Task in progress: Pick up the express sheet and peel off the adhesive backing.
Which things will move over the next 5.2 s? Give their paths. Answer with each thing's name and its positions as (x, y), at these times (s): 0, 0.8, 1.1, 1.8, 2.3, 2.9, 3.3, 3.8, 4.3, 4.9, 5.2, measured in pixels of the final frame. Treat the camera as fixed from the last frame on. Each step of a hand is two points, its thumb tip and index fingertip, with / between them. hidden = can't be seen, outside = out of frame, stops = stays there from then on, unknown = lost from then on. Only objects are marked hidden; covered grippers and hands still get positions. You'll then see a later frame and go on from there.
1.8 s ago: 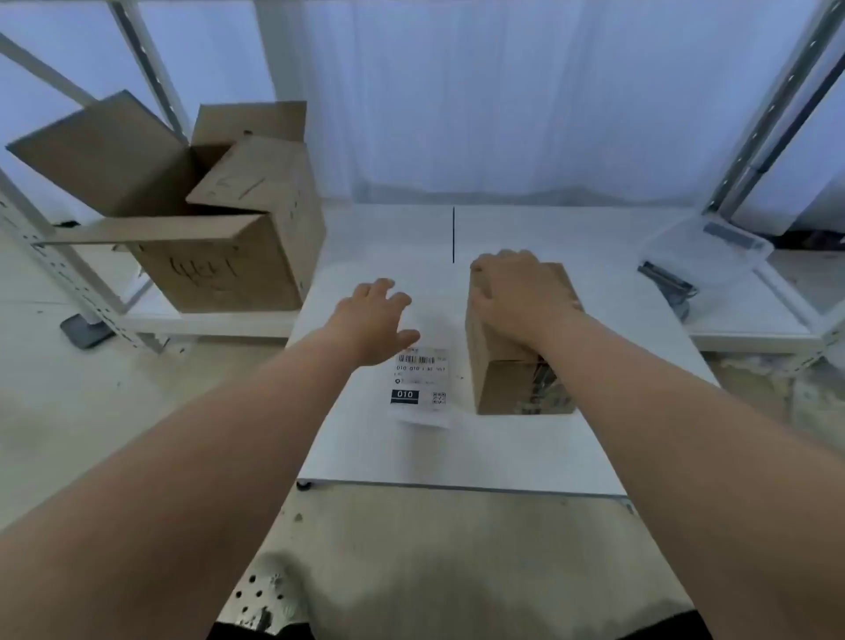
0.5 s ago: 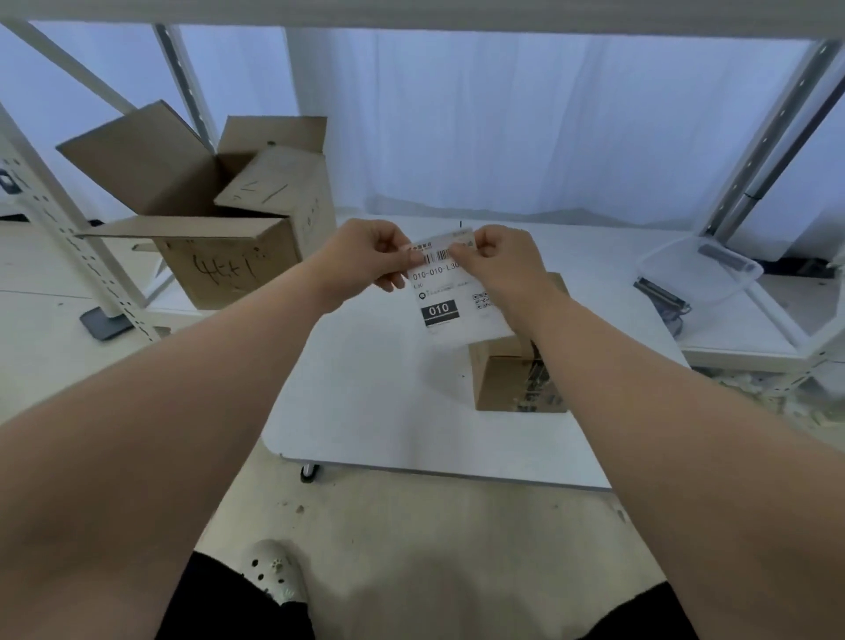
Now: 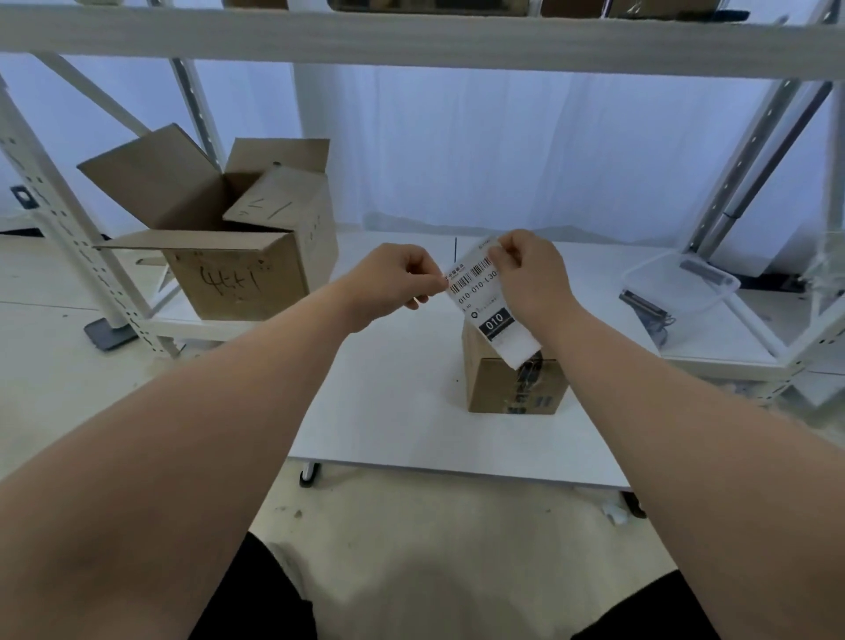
white printed express label: (491, 302) (447, 275) (429, 308) (459, 303) (452, 298) (451, 293) (454, 303) (441, 301) (427, 316) (420, 312) (432, 329)
left hand: (445, 283)/(436, 288) (428, 256)/(420, 276) (442, 264)/(443, 273) (453, 272)/(453, 276) (452, 264)/(453, 270) (446, 258)/(442, 256) (454, 275)/(456, 273) (449, 255)/(455, 264) (440, 263)/(428, 269) (435, 276)/(428, 278) (430, 281)/(425, 286)
right hand: (494, 243)/(491, 260) (460, 265)/(459, 255) (448, 264)/(436, 260) (465, 262)/(463, 264) (453, 268)/(450, 262) (450, 260)/(450, 245) (459, 258)/(450, 252) (446, 259)/(448, 240) (444, 258)/(447, 261) (441, 266)/(440, 274) (444, 265)/(443, 272)

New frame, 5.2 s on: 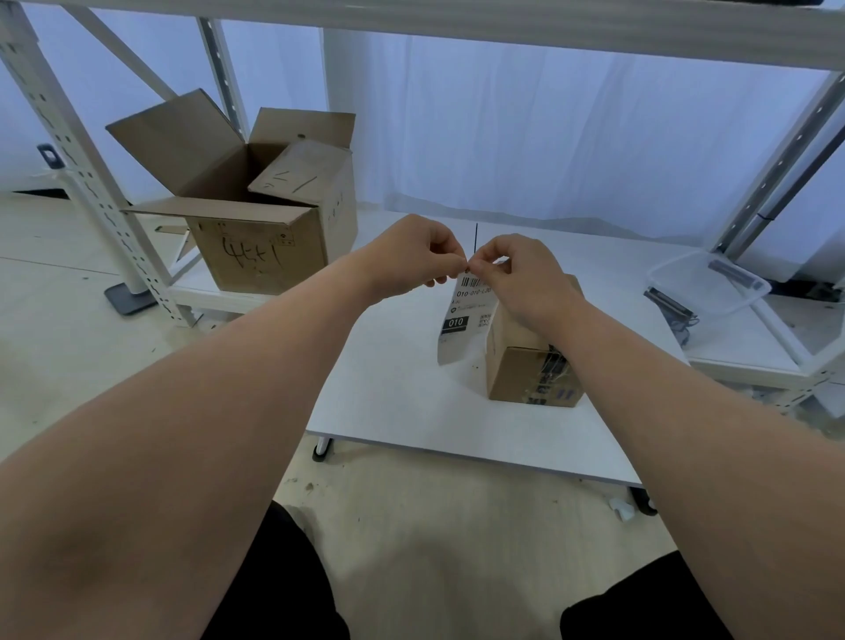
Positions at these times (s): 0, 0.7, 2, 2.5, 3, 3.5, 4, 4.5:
white printed express label: (465, 314) (455, 294) (461, 285) (461, 283) (459, 285) (458, 288) (456, 290) (478, 263)
left hand: (464, 265)/(459, 270) (469, 242)/(475, 254) (473, 239)/(479, 249) (474, 233)/(480, 242) (475, 231)/(481, 241) (475, 234)/(479, 242) (477, 235)/(474, 249) (480, 242)/(476, 250)
right hand: (481, 250)/(477, 257) (479, 239)/(482, 243) (485, 246)/(477, 246) (484, 245)/(482, 244) (485, 243)/(482, 241) (486, 246)/(481, 248) stops

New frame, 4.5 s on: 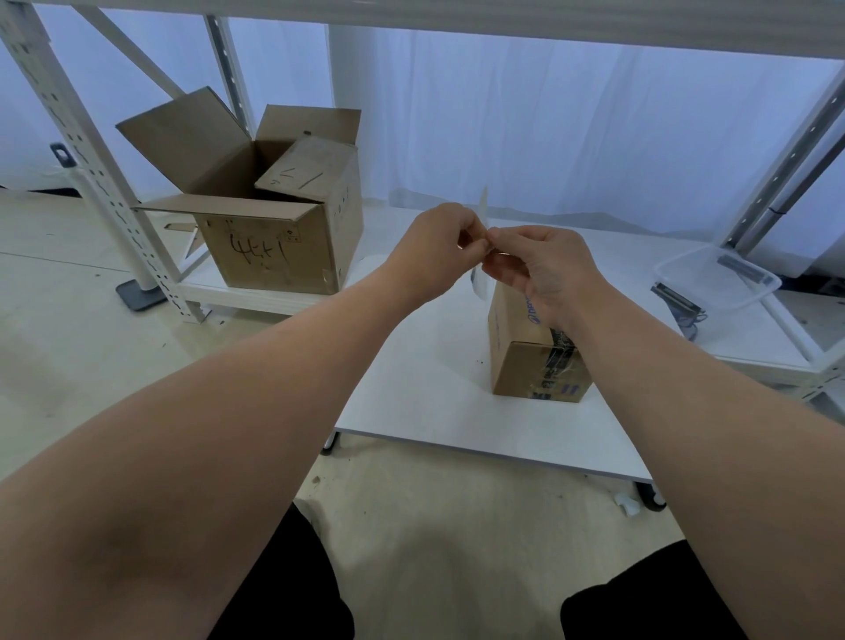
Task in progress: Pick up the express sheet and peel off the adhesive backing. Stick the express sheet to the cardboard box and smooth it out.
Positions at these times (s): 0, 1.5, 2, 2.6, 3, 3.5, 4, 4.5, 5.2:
white printed express label: (482, 257) (464, 241) (478, 265) (470, 271) (469, 271) (467, 272) (472, 272) (476, 256) (470, 254)
left hand: (484, 237)/(480, 244) (472, 245)/(473, 253) (477, 250)/(475, 255) (474, 245)/(466, 252) (476, 252)/(476, 251) (473, 243)/(478, 231) (479, 252)/(478, 229) (473, 246)/(461, 233) (456, 229)/(456, 206)
right hand: (489, 237)/(487, 243) (477, 245)/(475, 246) (485, 250)/(484, 251) (482, 254)/(476, 248) (488, 238)/(487, 247) (481, 245)/(482, 242) (485, 247)/(486, 244) (472, 248)/(476, 252) (487, 241)/(478, 244)

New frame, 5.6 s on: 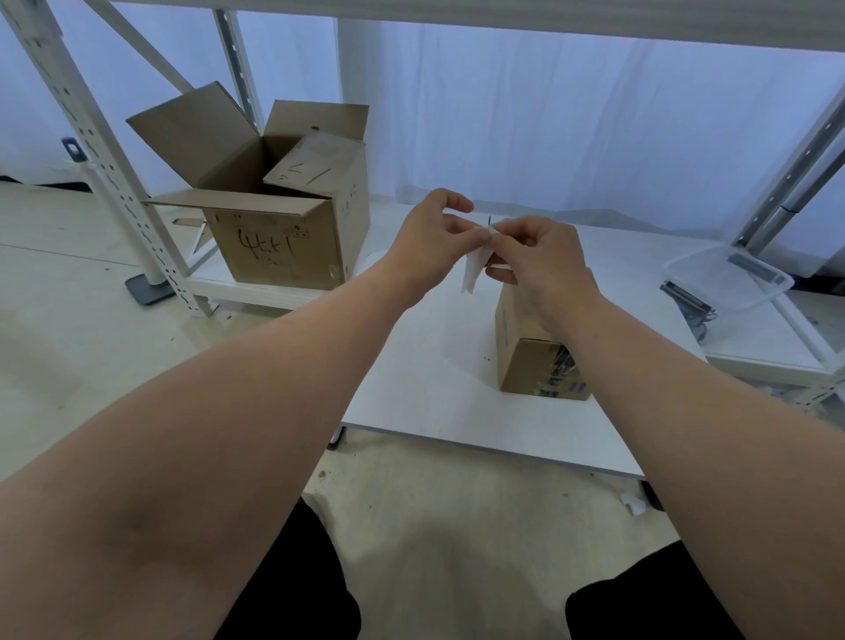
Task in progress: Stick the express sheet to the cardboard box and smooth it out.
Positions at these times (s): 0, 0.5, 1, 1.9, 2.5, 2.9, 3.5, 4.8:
white printed express label: (478, 259) (482, 249) (493, 250) (479, 236) (490, 239) (486, 235) (491, 229) (514, 219)
left hand: (491, 227)/(472, 208) (476, 224)/(466, 211) (500, 242)/(484, 235) (469, 217)/(465, 225) (476, 231)/(475, 237) (474, 218)/(469, 234) (471, 202)/(469, 221) (484, 225)/(473, 231)
right hand: (490, 232)/(487, 236) (499, 226)/(492, 224) (516, 222)/(507, 224) (485, 234)/(487, 228) (501, 244)/(491, 233) (495, 229)/(495, 224) (497, 234)/(496, 229) (501, 226)/(503, 218)

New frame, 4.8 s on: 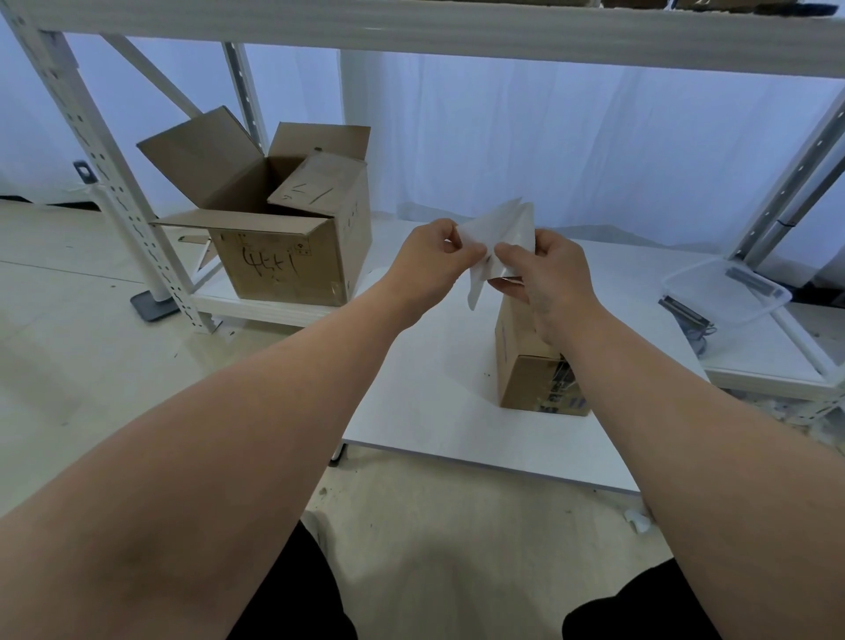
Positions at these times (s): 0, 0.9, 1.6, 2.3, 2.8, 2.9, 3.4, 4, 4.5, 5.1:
white printed express label: (510, 240) (503, 247) (488, 259) (499, 267) (492, 273) (494, 273) (491, 278) (503, 248) (514, 243) (513, 232)
translucent white backing paper: (481, 238) (470, 239) (463, 265) (459, 269) (459, 282) (457, 281) (454, 282) (470, 248) (463, 234) (451, 215)
left hand: (481, 246)/(470, 252) (467, 250)/(457, 236) (471, 255)/(457, 268) (464, 274)/(469, 245) (482, 253)/(473, 259) (468, 255)/(470, 261) (469, 258)/(466, 254) (482, 252)/(465, 245) (459, 237)/(455, 241) (426, 203)/(442, 218)
right hand: (498, 246)/(500, 239) (499, 260)/(492, 236) (487, 270)/(480, 246) (506, 258)/(495, 239) (491, 256)/(480, 245) (494, 261)/(483, 244) (483, 258)/(488, 240) (491, 261)/(489, 238) (500, 252)/(500, 231) (501, 234)/(501, 225)

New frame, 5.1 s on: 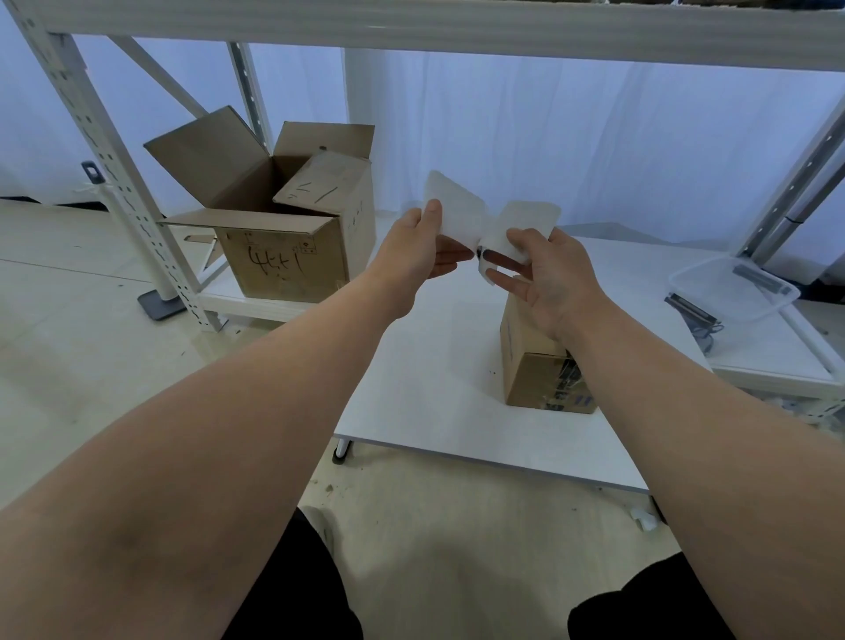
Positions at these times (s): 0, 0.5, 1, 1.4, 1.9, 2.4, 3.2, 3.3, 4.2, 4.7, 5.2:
white printed express label: (519, 230) (515, 216) (521, 229) (520, 236) (528, 252) (521, 258) (527, 243) (528, 244) (492, 254) (557, 239) (600, 256)
translucent white backing paper: (457, 212) (462, 211) (463, 217) (464, 223) (466, 231) (454, 239) (435, 284) (437, 291) (458, 349) (458, 349) hidden
left hand: (432, 201)/(448, 216) (439, 199)/(457, 218) (443, 209)/(427, 229) (444, 208)/(413, 235) (443, 206)/(416, 234) (434, 197)/(412, 224) (433, 264)/(428, 267) (432, 272)/(431, 277) (457, 348)/(450, 352) (484, 279)/(480, 284) (555, 321)/(521, 300)
right hand: (507, 232)/(507, 222) (494, 241)/(501, 234) (526, 234)/(538, 245) (536, 227)/(540, 244) (550, 240)/(552, 253) (549, 248)/(554, 259) (535, 259)/(537, 246) (539, 260)/(539, 245) (497, 268)/(498, 244) (559, 259)/(568, 231) (623, 261)/(632, 277)

